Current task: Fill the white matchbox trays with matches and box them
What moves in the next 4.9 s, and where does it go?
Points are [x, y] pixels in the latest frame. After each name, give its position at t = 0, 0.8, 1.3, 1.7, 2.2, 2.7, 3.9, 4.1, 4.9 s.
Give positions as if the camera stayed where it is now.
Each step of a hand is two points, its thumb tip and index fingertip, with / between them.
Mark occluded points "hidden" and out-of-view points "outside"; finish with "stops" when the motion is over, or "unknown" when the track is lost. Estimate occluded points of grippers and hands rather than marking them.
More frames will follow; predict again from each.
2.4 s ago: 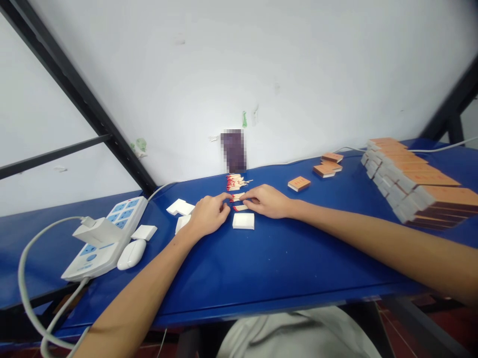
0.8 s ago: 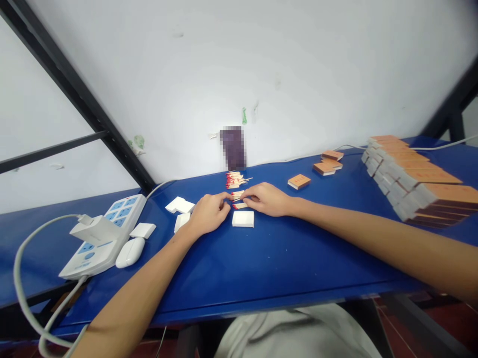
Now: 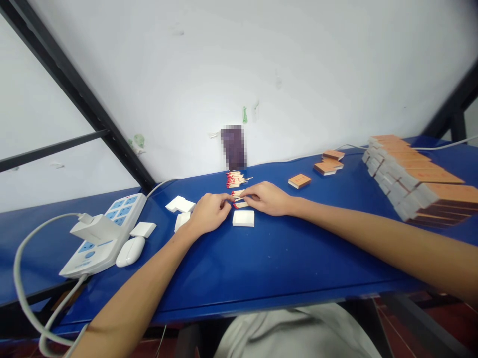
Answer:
left hand: [226, 204]/[235, 201] [224, 202]/[232, 193] [225, 202]/[234, 197] [225, 203]/[234, 198] [225, 203]/[234, 201] [226, 205]/[235, 203] [235, 205]/[235, 202] stops
right hand: [247, 200]/[239, 200] [247, 200]/[238, 201] [247, 200]/[239, 203] [248, 200]/[240, 203] [248, 200]/[241, 204] [247, 200]/[240, 203] [244, 208]/[240, 205] [244, 206]/[239, 204] [243, 205]/[244, 208]

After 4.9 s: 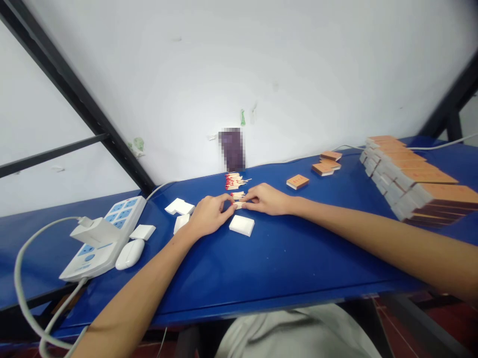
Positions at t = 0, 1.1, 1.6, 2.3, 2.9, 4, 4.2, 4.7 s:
left hand: [237, 206]/[234, 205] [234, 204]/[235, 203] [237, 206]/[238, 207] [237, 205]/[235, 206] [236, 203]/[234, 206] [235, 204]/[230, 206] [234, 204]/[230, 205] [239, 211]/[233, 217]

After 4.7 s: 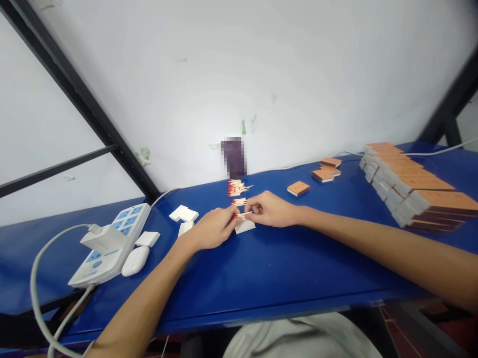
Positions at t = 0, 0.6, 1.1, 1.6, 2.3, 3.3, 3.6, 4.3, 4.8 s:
white matchbox tray: [245, 226] [243, 225] [243, 224] [242, 224] [241, 219] [240, 214] [241, 217] [249, 219] [248, 221]
small bunch of red-tipped matches: [241, 215] [241, 222] [241, 224] [241, 224] [240, 219] [238, 215] [240, 218] [248, 222] [247, 224]
left hand: [241, 218]/[235, 224] [243, 229]/[237, 227] [243, 231]/[239, 224] [244, 228]/[242, 223] [242, 225]/[239, 216] [239, 218]/[239, 213] [242, 221]/[239, 219] [249, 229]/[242, 222] [226, 204]/[228, 205]
right hand: [247, 217]/[249, 219] [247, 224]/[252, 225] [251, 222]/[250, 226] [249, 223]/[249, 225] [248, 219]/[249, 222] [245, 217]/[239, 217] [247, 218]/[246, 223] [255, 203]/[245, 203] [252, 204]/[244, 204]

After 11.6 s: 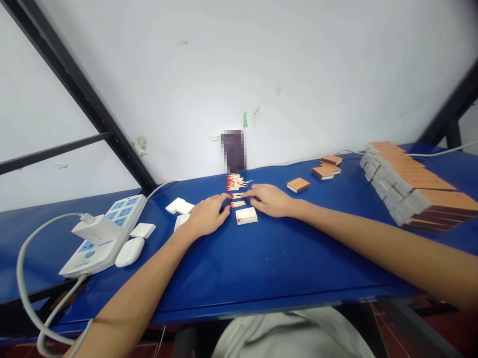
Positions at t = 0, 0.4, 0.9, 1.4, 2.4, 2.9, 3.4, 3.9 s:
left hand: [230, 207]/[232, 199] [230, 207]/[232, 195] [230, 206]/[235, 197] [230, 206]/[237, 200] [236, 205]/[234, 204] [238, 204]/[236, 206] stops
right hand: [252, 199]/[241, 197] [252, 200]/[240, 199] [251, 200]/[241, 198] [251, 200]/[239, 194] [246, 202]/[241, 200] [243, 205]/[240, 204] [244, 203]/[244, 207] [242, 202]/[244, 204]

